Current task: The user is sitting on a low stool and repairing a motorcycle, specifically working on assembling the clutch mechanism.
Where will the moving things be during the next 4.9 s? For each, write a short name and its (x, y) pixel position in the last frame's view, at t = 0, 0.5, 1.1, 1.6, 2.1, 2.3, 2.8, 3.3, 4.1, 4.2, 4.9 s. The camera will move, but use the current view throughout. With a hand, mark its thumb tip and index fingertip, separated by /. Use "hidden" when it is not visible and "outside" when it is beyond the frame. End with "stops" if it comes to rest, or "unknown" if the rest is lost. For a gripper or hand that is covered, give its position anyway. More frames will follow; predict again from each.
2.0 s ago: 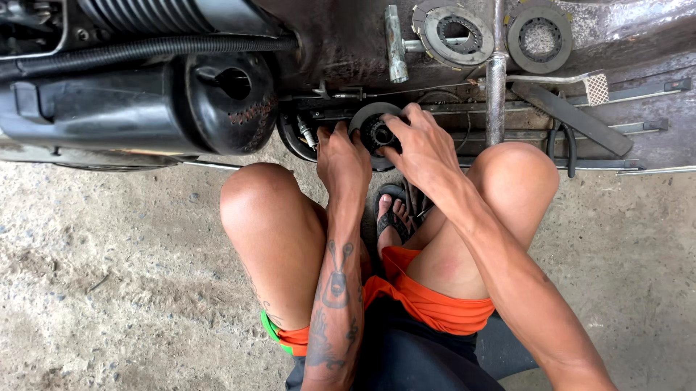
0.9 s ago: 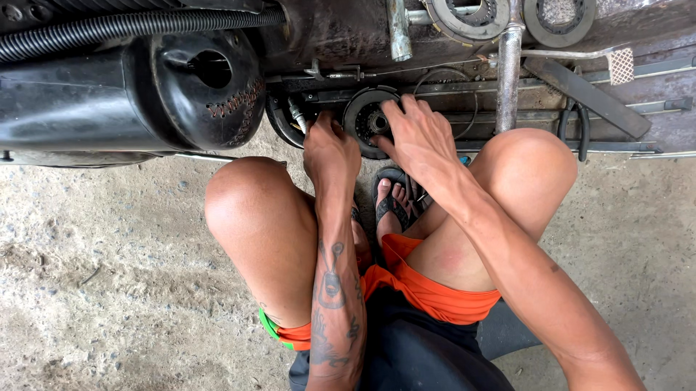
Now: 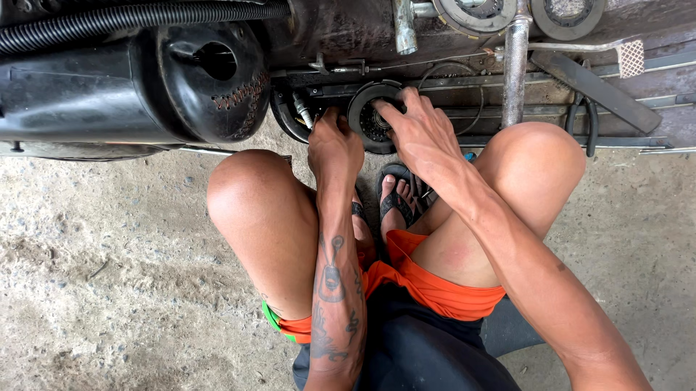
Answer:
clutch hub gear with steel disc: (380, 116) (382, 116) (385, 134) (391, 134) (404, 122) (408, 114) (434, 96) (441, 88) (436, 93) (431, 96) (403, 90)
round perforated clutch basket: (377, 117) (379, 117) (382, 134) (383, 135) (383, 136) (382, 134) (388, 137) (394, 130) (394, 134) stops
left hand: (341, 123)/(350, 116) (343, 124)/(350, 118) (354, 127)/(351, 121) (345, 115)/(346, 117) (358, 126)/(345, 115) (352, 131)/(336, 114) (381, 131)/(370, 110) (386, 147)/(386, 124) (395, 149)/(390, 123) stops
right hand: (393, 132)/(378, 108) (392, 128)/(386, 108) (392, 153)/(392, 122) (399, 155)/(386, 124) (416, 114)/(413, 107) (424, 104)/(425, 98) (450, 89)/(439, 89) (460, 81)/(446, 82) (462, 84)/(449, 82) (472, 85)/(457, 85) (388, 92)/(418, 71)

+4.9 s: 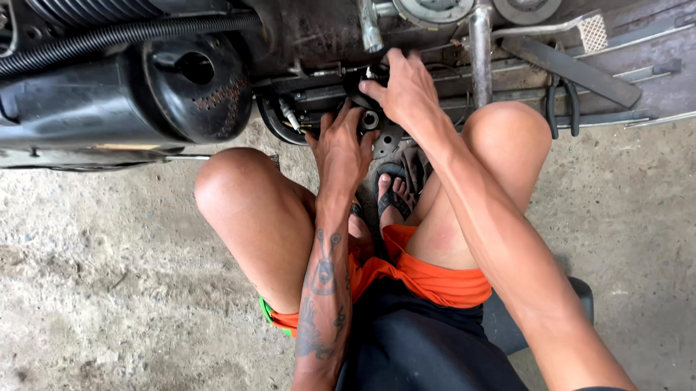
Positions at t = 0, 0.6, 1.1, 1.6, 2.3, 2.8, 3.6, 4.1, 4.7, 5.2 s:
clutch hub gear with steel disc: (375, 83) (396, 72) (406, 50) (404, 53) (405, 53) (400, 56) (376, 92) (378, 93) (382, 86) (390, 72)
left hand: (373, 133)/(364, 114) (356, 109)/(342, 103) (371, 133)/(363, 112) (373, 133)/(365, 113) (371, 132)/(363, 112) (366, 139)/(362, 117) (341, 131)/(335, 137) (345, 132)/(333, 137) (346, 125)/(331, 117) (373, 124)/(356, 116)
right hand: (360, 85)/(388, 64) (403, 55)/(407, 63) (428, 27)/(418, 55) (426, 33)/(419, 54) (424, 35)/(417, 49) (418, 38)/(412, 49) (378, 84)/(393, 77) (379, 83)/(394, 77) (386, 78)/(399, 73) (398, 62)/(413, 56)

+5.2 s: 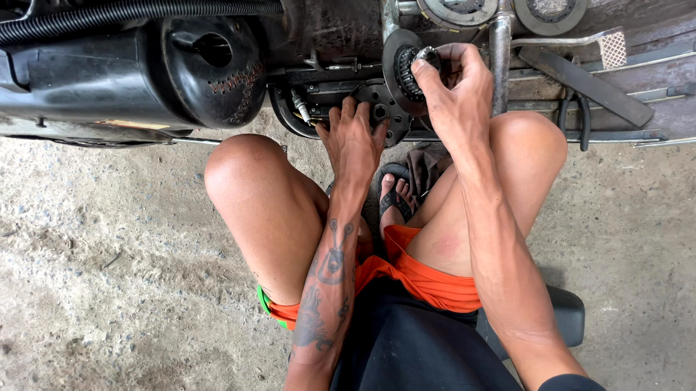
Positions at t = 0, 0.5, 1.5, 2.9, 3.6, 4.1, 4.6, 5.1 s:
left hand: (386, 123)/(369, 114) (385, 122)/(369, 113) (384, 125)/(367, 115) (380, 121)/(369, 103) stops

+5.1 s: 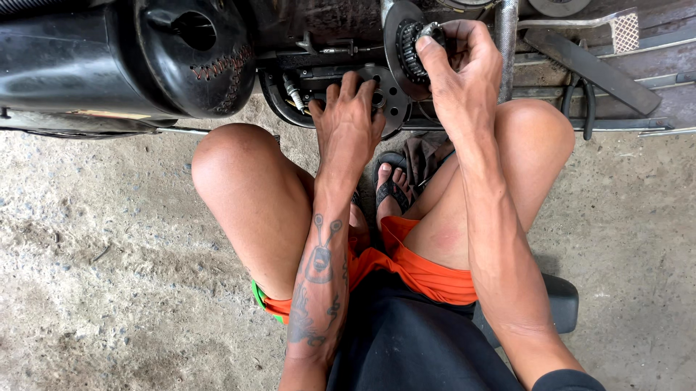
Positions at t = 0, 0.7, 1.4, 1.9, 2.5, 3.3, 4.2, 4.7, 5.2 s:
clutch hub gear with steel disc: (411, 50) (411, 49) (416, 47) (415, 47) (415, 49) (414, 47) (417, 45) (416, 46) (459, 28)
left hand: (377, 115)/(370, 88) (379, 118)/(373, 92) (376, 115)/(373, 90) (382, 114)/(375, 87) (379, 120)/(372, 96) (390, 111)/(375, 93) (363, 125)/(375, 83) (381, 110)/(377, 85) (380, 114)/(376, 89)
right hand: (425, 40)/(435, 33) (426, 36)/(435, 33) (431, 35)/(441, 31) (430, 36)/(442, 32) (429, 36)/(441, 32) (429, 35)/(440, 29) (431, 35)/(443, 29) (431, 35)/(443, 29) (486, 14)/(488, 9)

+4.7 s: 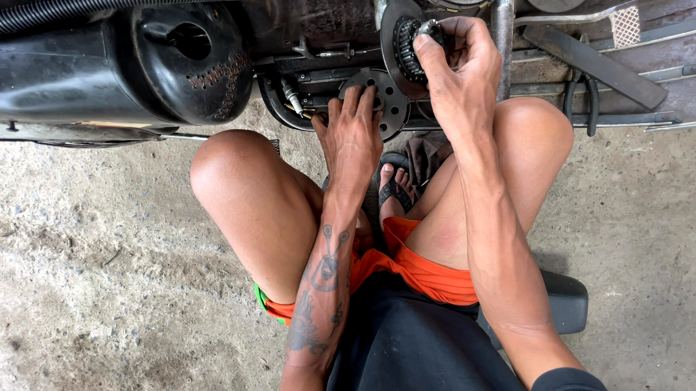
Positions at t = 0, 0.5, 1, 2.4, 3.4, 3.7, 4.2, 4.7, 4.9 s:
clutch hub gear with steel disc: (408, 49) (449, 29) (470, 21) (436, 36) (416, 45) (416, 44) (390, 73) (373, 105) (369, 104)
left hand: (377, 112)/(372, 88) (377, 116)/(372, 92) (377, 118)/(374, 98) (341, 107)/(336, 117) (378, 115)/(366, 96) (380, 114)/(366, 97) (315, 88)/(318, 93) (325, 96)/(337, 105) (325, 98)/(338, 104)
right hand: (422, 38)/(435, 31) (475, 15)/(478, 10) (501, 9)/(491, 15) (456, 22)/(456, 22) (432, 35)/(443, 26) (433, 35)/(445, 25) (393, 75)/(415, 58) (375, 121)/(381, 93) (374, 120)/(377, 89)

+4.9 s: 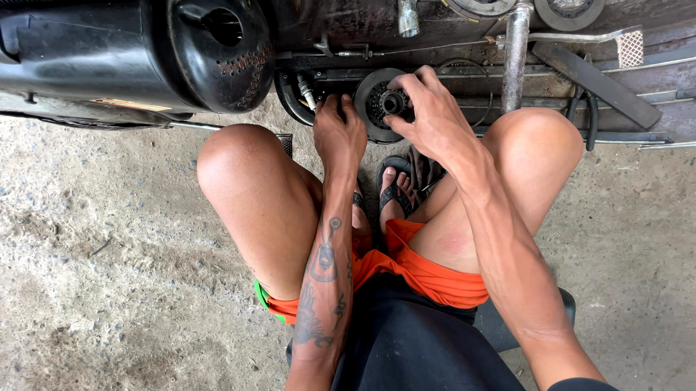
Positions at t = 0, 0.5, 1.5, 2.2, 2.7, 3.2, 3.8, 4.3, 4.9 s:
clutch hub gear with steel disc: (386, 104) (388, 103) (444, 39) (417, 74) (428, 43) (443, 56) (446, 55) (443, 54) (465, 42)
left hand: (344, 96)/(354, 103) (350, 97)/(354, 99) (364, 100)/(361, 91) (384, 119)/(373, 97) (383, 121)/(378, 98) (401, 89)/(410, 86) (421, 106)/(422, 102) (419, 105)/(430, 113) (385, 114)/(364, 97)
right hand: (390, 121)/(395, 90) (389, 120)/(392, 89) (462, 42)/(470, 19) (421, 66)/(424, 47) (465, 33)/(476, 30) (490, 32)/(479, 33) (492, 36)/(482, 32) (494, 35)/(483, 33) (519, 30)/(514, 10)

